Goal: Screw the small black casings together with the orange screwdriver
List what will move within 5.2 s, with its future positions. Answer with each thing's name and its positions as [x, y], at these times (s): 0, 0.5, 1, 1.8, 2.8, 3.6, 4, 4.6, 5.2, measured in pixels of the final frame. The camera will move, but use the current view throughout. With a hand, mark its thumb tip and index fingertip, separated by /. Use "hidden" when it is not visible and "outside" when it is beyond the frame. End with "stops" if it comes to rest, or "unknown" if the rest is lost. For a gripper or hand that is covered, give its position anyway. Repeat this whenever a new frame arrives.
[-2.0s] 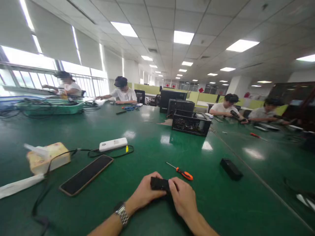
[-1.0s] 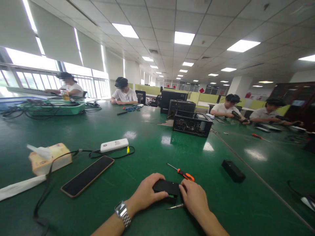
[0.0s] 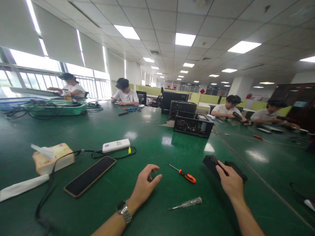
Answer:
small black casing: [214, 167] [216, 170] [216, 169] [216, 169] [203, 164] [169, 182] [163, 173] [163, 174] [168, 182]
orange-handled screwdriver: [185, 174] [185, 174] [185, 174] [185, 174] [185, 174] [186, 172] [192, 173] [193, 169] [191, 166]
left hand: [160, 175]/[160, 171] [161, 178]/[162, 176] [162, 179]/[162, 177] [162, 179]/[162, 178] [164, 184]/[164, 173] [168, 188]/[168, 177] [162, 178]/[163, 168] [162, 179]/[164, 169] [168, 189]/[168, 176]
right hand: [218, 167]/[218, 162] [222, 169]/[222, 168] [218, 167]/[221, 166] [219, 170]/[219, 169] [206, 169]/[207, 162] [193, 174]/[192, 174] [203, 168]/[200, 170] [204, 168]/[200, 169] [201, 164]/[199, 159]

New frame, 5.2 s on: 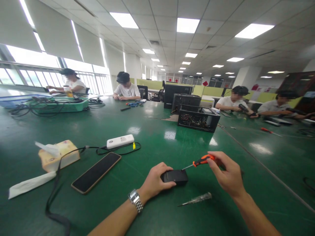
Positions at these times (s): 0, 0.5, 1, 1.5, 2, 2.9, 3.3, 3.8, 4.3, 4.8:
small black casing: [174, 177] [175, 179] [176, 179] [176, 179] [175, 179] [171, 175] [171, 174] [168, 173] [169, 172] [175, 175]
orange-handled screwdriver: [200, 162] [187, 155] [184, 162] [183, 163] [182, 164] [185, 158] [188, 174] stops
clear-handled tester screwdriver: [196, 199] [196, 199] [196, 199] [196, 199] [196, 199] [196, 199] [196, 199] [194, 186] [193, 180] [186, 185]
left hand: [175, 184]/[174, 172] [175, 187]/[174, 174] [176, 187]/[175, 174] [176, 188]/[175, 174] [175, 187]/[174, 174] [169, 180]/[170, 169] [171, 179]/[171, 169] [168, 175]/[166, 168] [169, 176]/[168, 170] [174, 179]/[171, 171]
right hand: [210, 160]/[208, 155] [185, 150]/[189, 153] [184, 154]/[186, 159] [183, 156]/[185, 159] [188, 164]/[182, 155] [191, 161]/[192, 161] [194, 178]/[196, 176] [193, 189]/[196, 193] [193, 180]/[190, 183] [184, 185]/[182, 187]

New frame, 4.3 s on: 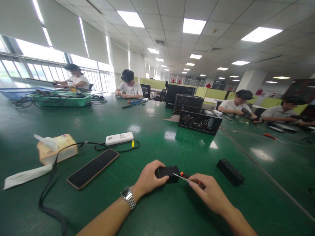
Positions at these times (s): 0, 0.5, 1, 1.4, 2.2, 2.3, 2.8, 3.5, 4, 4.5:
small black casing: [167, 174] [173, 177] [172, 177] [171, 177] [175, 183] [175, 180] [213, 165] stops
clear-handled tester screwdriver: [191, 183] [185, 189] [180, 191] [186, 190] [183, 205] stops
left hand: [167, 178]/[166, 171] [172, 181]/[170, 172] [173, 183]/[171, 172] [173, 183]/[171, 172] [175, 188]/[179, 174] [176, 187]/[178, 170] [161, 165]/[168, 162] [164, 169]/[166, 155] [166, 170]/[168, 161] [166, 170]/[168, 164]
right hand: [191, 183]/[188, 186] [182, 188]/[179, 190] [179, 194]/[177, 192] [187, 194]/[186, 192] [181, 189]/[174, 171] [181, 188]/[174, 173] [215, 164]/[216, 159] stops

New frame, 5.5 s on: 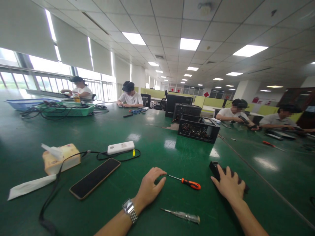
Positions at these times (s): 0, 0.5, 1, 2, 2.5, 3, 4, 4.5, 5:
small black casing: [218, 172] [220, 172] [220, 172] [220, 172] [220, 172] [230, 175] [258, 183] [258, 185] [292, 201]
small black casing: [238, 181] [232, 178] [200, 168] [175, 191] [172, 186] stops
orange-handled screwdriver: [187, 182] [187, 182] [187, 182] [188, 183] [191, 186] [189, 176] stops
left hand: [165, 178]/[168, 176] [168, 182]/[171, 182] [170, 187]/[171, 170] [172, 195]/[173, 183] [169, 190]/[169, 181] stops
right hand: [214, 176]/[219, 166] [237, 183]/[236, 173] [205, 180]/[207, 170] [190, 190]/[187, 181] [192, 188]/[192, 178] [233, 179]/[231, 172] [256, 186]/[255, 180] [255, 185]/[255, 181] [284, 196]/[289, 188]

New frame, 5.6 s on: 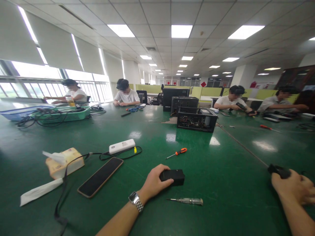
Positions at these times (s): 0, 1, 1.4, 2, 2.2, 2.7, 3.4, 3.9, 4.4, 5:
small black casing: [280, 173] [272, 166] [264, 157] [266, 158] stops
orange-handled screwdriver: [179, 153] [178, 151] [179, 150] [189, 156] [191, 155] [196, 157] [189, 153] [186, 154] [185, 155] [190, 157]
left hand: [172, 181]/[171, 172] [172, 157]/[172, 153] [170, 157]/[173, 156] [180, 151]/[181, 153] [185, 149]/[186, 150] [176, 180]/[175, 165] [177, 183]/[177, 173] stops
right hand: [276, 171]/[288, 168] [269, 165]/[274, 164] [257, 155]/[268, 155] [204, 152]/[202, 148] [189, 159]/[190, 161] [198, 161]/[198, 156] [191, 142]/[190, 139] [186, 146]/[186, 142] [186, 148]/[184, 141] [187, 147]/[197, 150]

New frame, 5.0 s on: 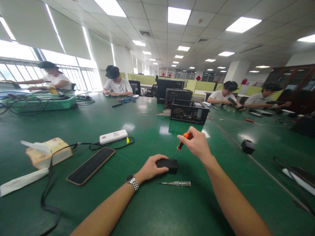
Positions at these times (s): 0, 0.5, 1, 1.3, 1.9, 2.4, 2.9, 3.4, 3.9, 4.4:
orange-handled screwdriver: [181, 145] [179, 142] [174, 148] [172, 148] [183, 143] [181, 145] [178, 146] [181, 147] [179, 150] [175, 150]
right hand: [179, 136]/[188, 139] [181, 137]/[180, 134] [176, 142]/[174, 140] [174, 143]/[174, 142] [187, 137]/[187, 136] [182, 139]/[187, 141] [179, 141]/[175, 135] [183, 139]/[180, 139] [180, 139]/[184, 147] [174, 144]/[176, 140]

